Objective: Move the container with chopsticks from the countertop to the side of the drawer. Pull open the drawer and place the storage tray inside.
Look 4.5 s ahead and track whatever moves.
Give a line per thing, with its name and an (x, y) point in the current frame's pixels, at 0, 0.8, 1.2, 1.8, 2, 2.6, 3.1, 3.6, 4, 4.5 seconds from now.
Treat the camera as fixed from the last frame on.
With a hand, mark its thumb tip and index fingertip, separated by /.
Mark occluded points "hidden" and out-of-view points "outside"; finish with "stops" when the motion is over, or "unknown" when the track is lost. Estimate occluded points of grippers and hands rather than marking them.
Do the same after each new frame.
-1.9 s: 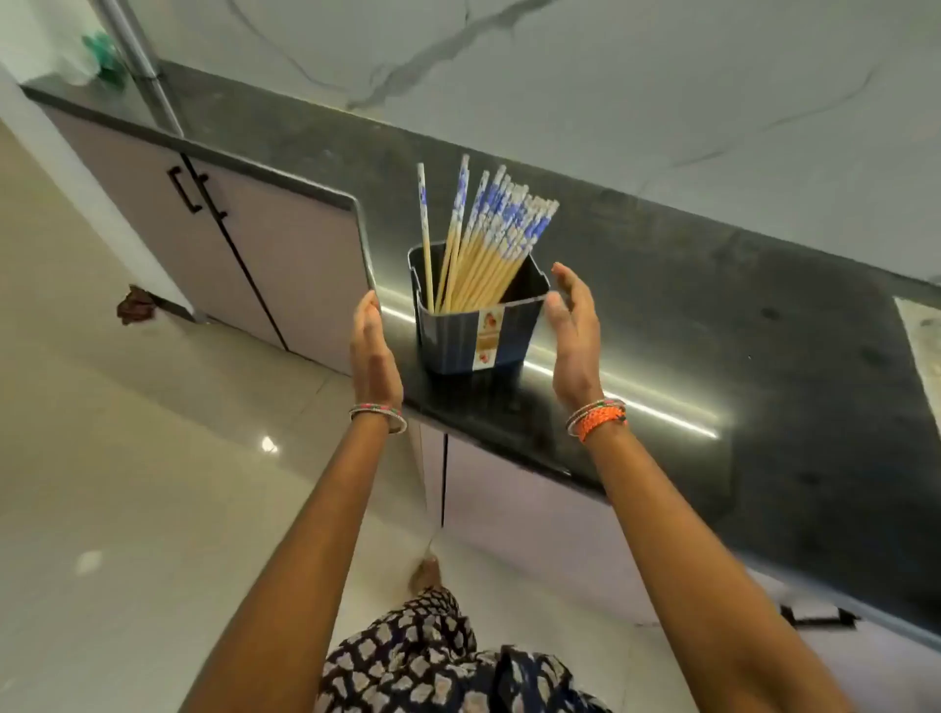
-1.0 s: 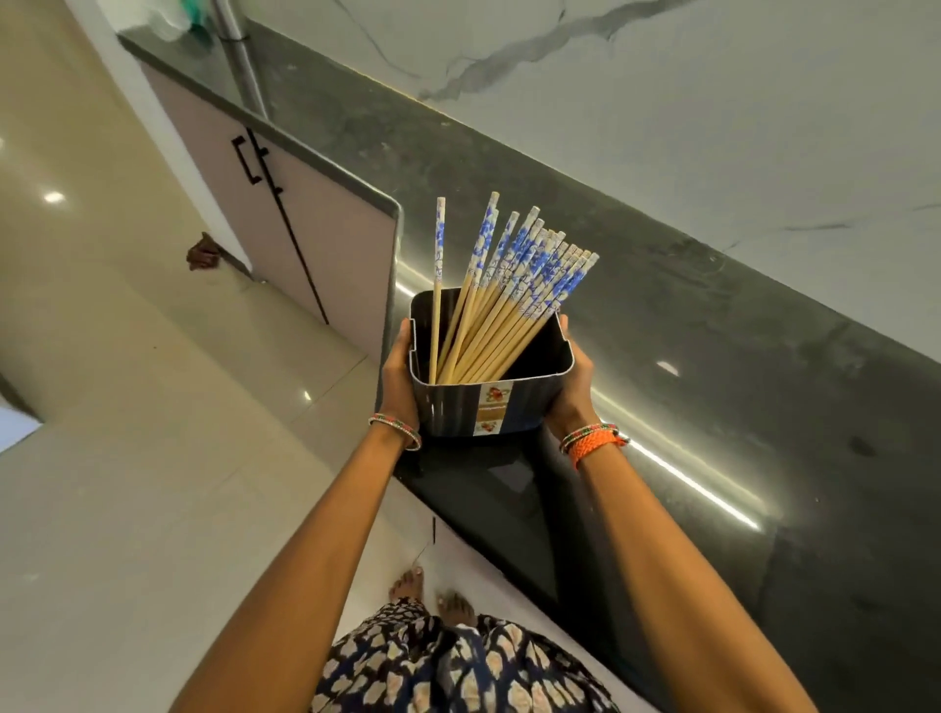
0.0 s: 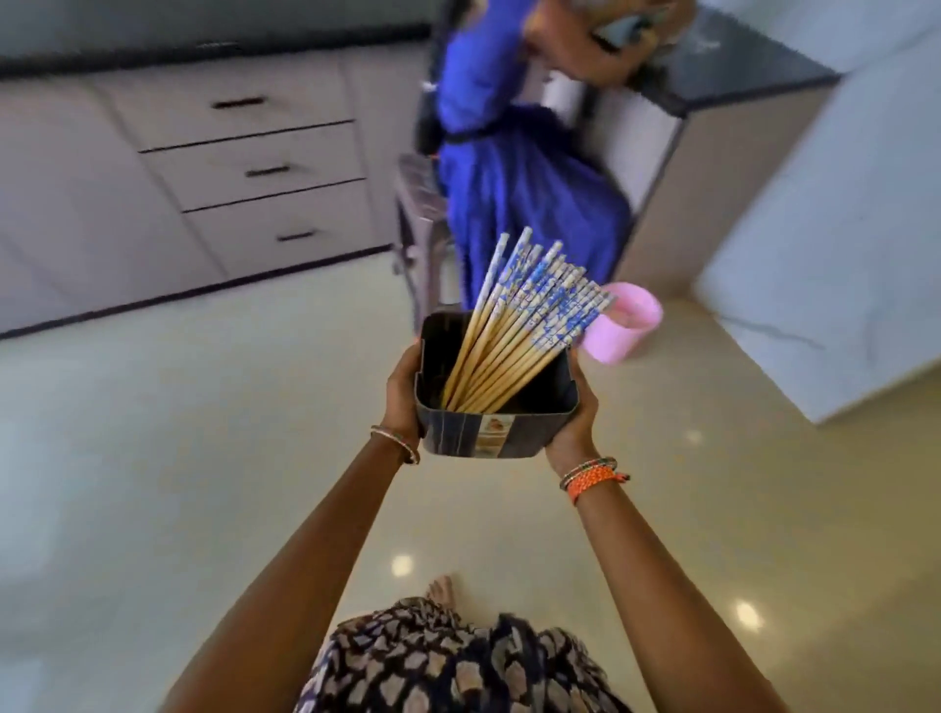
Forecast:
dark ribbed chopstick container: (494, 394) (280, 141) (241, 69) outside outside outside stops
left hand: (423, 344)/(451, 348) (207, 115)/(232, 112) (181, 44)/(204, 45) outside outside outside (175, 11)/(184, 12) (203, 77)/(210, 71) (206, 74)/(201, 67) (213, 106)/(217, 123)
right hand: (564, 361)/(536, 345) (316, 99)/(282, 78) (268, 29)/(246, 26) outside outside outside (224, 25)/(220, 28) (233, 100)/(240, 110) (236, 114)/(244, 122) (240, 110)/(237, 112)

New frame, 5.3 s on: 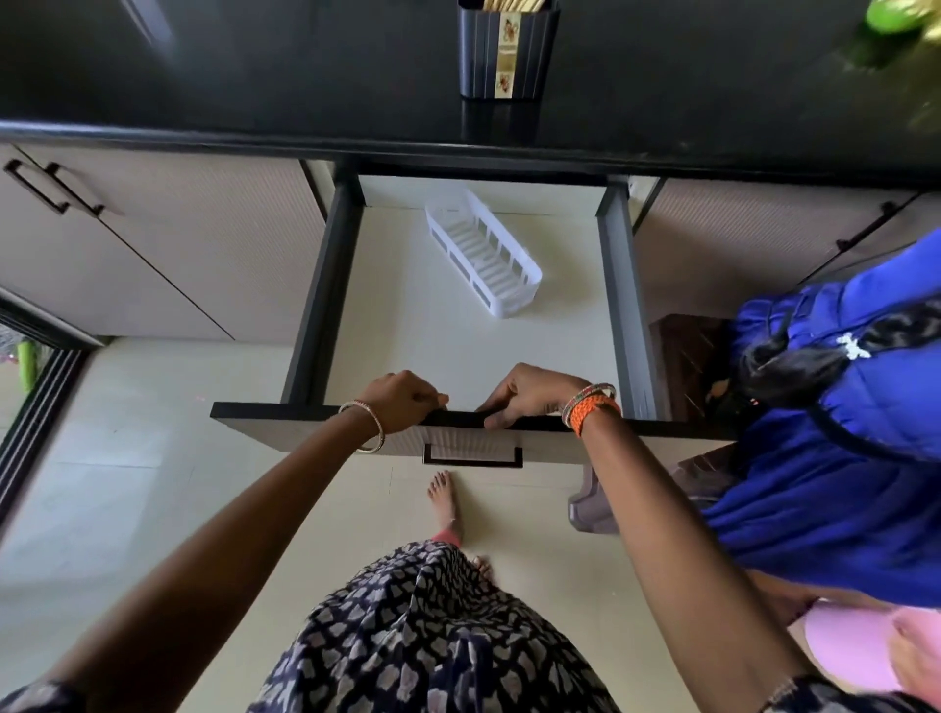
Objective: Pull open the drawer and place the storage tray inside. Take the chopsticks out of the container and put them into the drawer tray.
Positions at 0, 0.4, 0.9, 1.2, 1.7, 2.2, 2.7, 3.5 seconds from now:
white slotted plastic tray: (482, 253) (477, 231) (469, 275) (470, 315) (474, 328) (481, 322) stops
pair of blue-patterned wooden chopsticks: hidden hidden hidden hidden hidden hidden (542, 1) outside
left hand: (445, 395)/(433, 418) (428, 280)/(438, 272) (430, 289)/(445, 264) (428, 337)/(431, 340) (438, 345)/(438, 341) (468, 36)/(468, 15) (471, 30)/(479, 24) outside
right hand: (483, 426)/(477, 413) (491, 284)/(496, 289) (507, 318)/(498, 318) (526, 350)/(515, 354) (519, 352)/(507, 348) (576, 14)/(567, 20) outside outside

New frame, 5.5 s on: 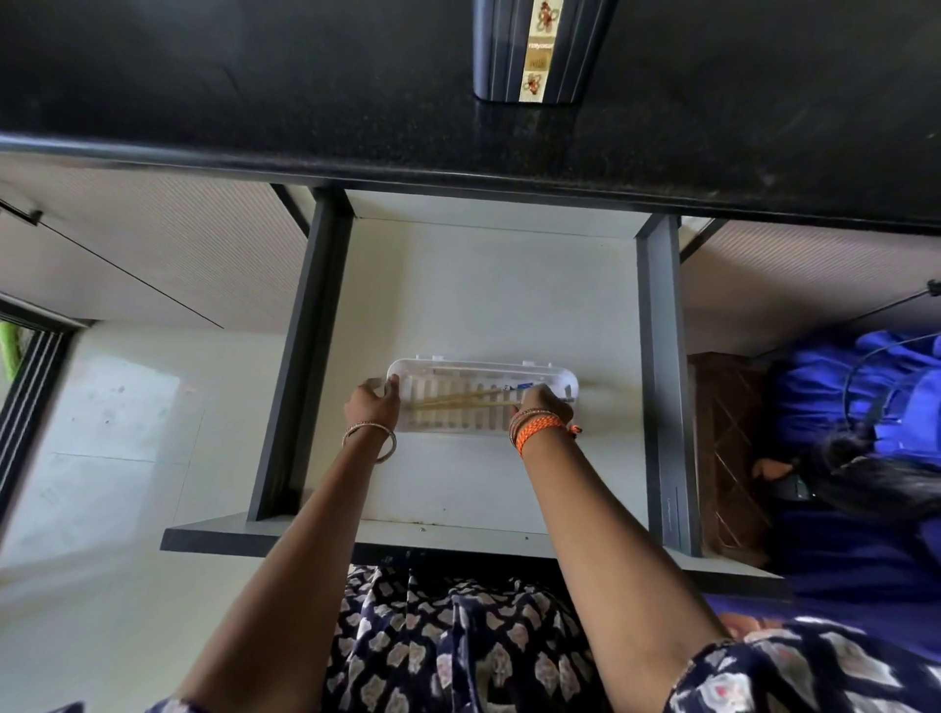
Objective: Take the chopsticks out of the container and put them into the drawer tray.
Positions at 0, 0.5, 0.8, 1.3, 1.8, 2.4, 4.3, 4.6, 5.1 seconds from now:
pair of blue-patterned wooden chopsticks: hidden (469, 403) (473, 393) (480, 377) (480, 377) (480, 377) (480, 377) hidden hidden
pair of blue-patterned wooden chopsticks: hidden hidden hidden hidden outside outside (470, 397) (474, 383) (474, 383)
left hand: (393, 377)/(386, 383) (395, 378)/(367, 365) (398, 381)/(375, 368) (415, 277)/(419, 244) outside outside (387, 401)/(389, 380) (394, 353)/(394, 323) outside

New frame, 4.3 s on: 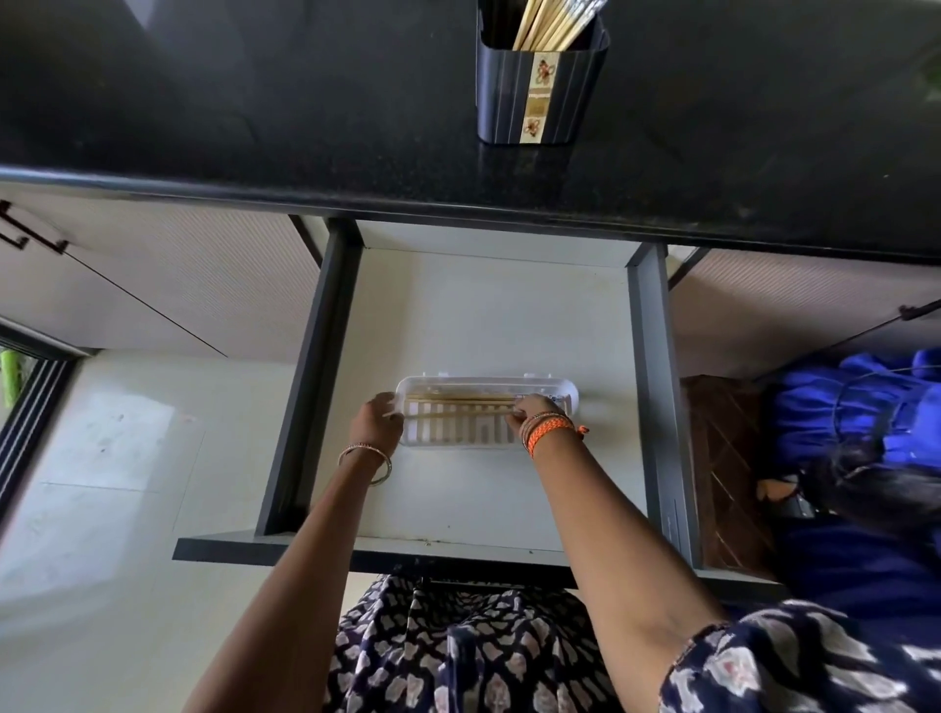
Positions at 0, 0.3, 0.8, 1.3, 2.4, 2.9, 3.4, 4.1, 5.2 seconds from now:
pair of blue-patterned wooden chopsticks: hidden hidden hidden outside (524, 339) (489, 421) (484, 421) (474, 421) (482, 429)
left hand: (395, 417)/(396, 398) (403, 370)/(402, 342) (498, 37)/outside (484, 49)/(490, 40) (393, 330)/(407, 313) (410, 407)/(381, 399) (407, 408)/(384, 401) (406, 418)/(392, 414) (394, 360)/(398, 344)
right hand: (519, 410)/(518, 403) (519, 392)/(513, 382) outside outside (589, 316)/(589, 329) (552, 401)/(544, 400) (526, 414)/(519, 406) (525, 395)/(512, 396) (525, 367)/(509, 374)

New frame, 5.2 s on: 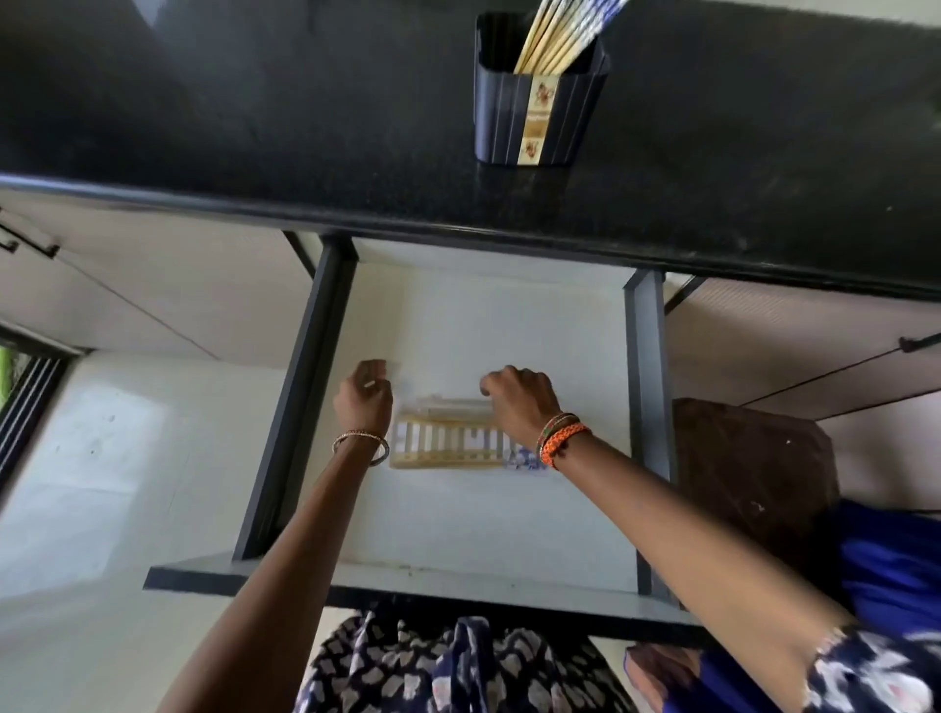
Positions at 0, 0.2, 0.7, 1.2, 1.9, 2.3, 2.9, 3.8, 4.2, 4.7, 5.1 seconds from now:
pair of blue-patterned wooden chopsticks: hidden hidden (578, 41) (604, 17) (542, 300) (488, 387) (458, 436) (460, 443) hidden hidden hidden
pair of blue-patterned wooden chopsticks: hidden hidden hidden hidden hidden hidden hidden hidden hidden (578, 27) outside
left hand: (381, 383)/(386, 367) (427, 222)/(435, 200) (478, 97)/(494, 69) (475, 86)/(494, 65) (482, 310)/(488, 333) (440, 399)/(450, 416) (369, 443)/(373, 435) (381, 417)/(385, 401) (452, 132)/(471, 107) (480, 77)/(490, 55) (489, 61)/(501, 26)
right hand: (514, 396)/(498, 402) (547, 216)/(531, 213) outside/(615, 34) outside (592, 272)/(601, 274) (531, 376)/(531, 349) (497, 438)/(475, 432) (497, 419)/(469, 414) (589, 100)/(571, 92) outside/(615, 18) outside

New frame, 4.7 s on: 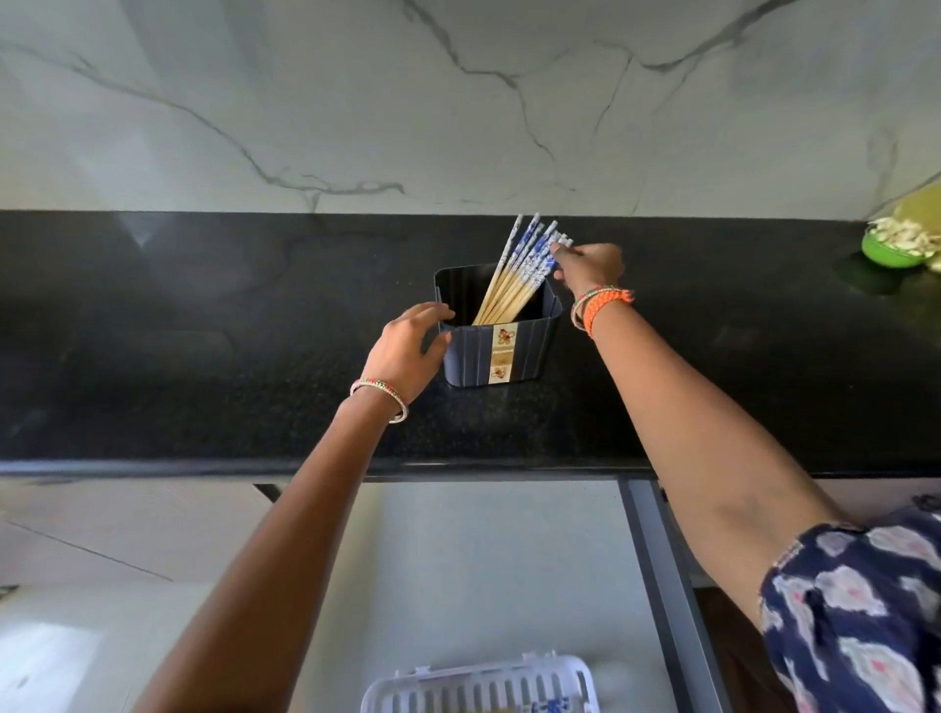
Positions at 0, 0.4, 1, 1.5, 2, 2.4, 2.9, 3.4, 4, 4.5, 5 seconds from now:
pair of blue-patterned wooden chopsticks: (529, 288) (567, 259) (536, 643) outside outside outside outside hidden hidden hidden hidden
pair of blue-patterned wooden chopsticks: hidden hidden hidden hidden hidden hidden hidden (524, 288) (531, 282) (617, 294) (500, 704)
left hand: (443, 331)/(451, 309) (451, 323)/(458, 292) (353, 682)/(365, 638) outside outside outside (398, 423)/(407, 385) (437, 332)/(446, 289) (418, 345)/(408, 280) (416, 418)/(423, 371) outside
right hand: (556, 247)/(559, 261) (621, 200)/(611, 211) (623, 614)/(633, 631) (550, 693)/(550, 709) (537, 700)/(527, 690) outside/(462, 686) (576, 408)/(542, 396) (544, 258)/(542, 278) (552, 254)/(559, 261) (695, 269)/(707, 278) (579, 675)/(585, 705)

